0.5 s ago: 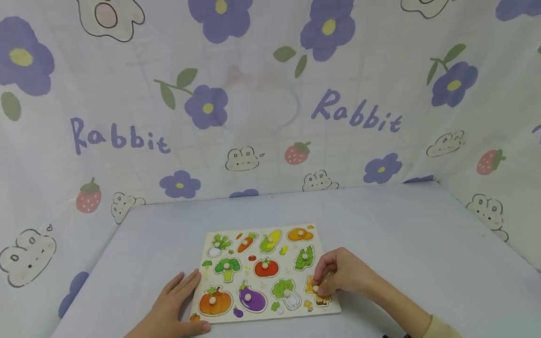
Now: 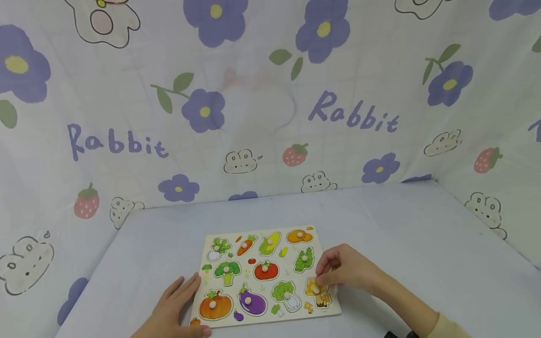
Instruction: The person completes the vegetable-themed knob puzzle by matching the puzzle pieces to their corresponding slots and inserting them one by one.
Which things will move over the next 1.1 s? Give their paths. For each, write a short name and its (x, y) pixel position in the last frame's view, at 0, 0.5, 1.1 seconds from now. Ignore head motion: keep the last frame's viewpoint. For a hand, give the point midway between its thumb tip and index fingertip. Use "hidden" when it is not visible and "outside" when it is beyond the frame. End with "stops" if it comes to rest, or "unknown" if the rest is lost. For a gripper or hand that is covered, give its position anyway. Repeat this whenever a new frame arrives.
right hand: (317, 268) (321, 260) (324, 256)

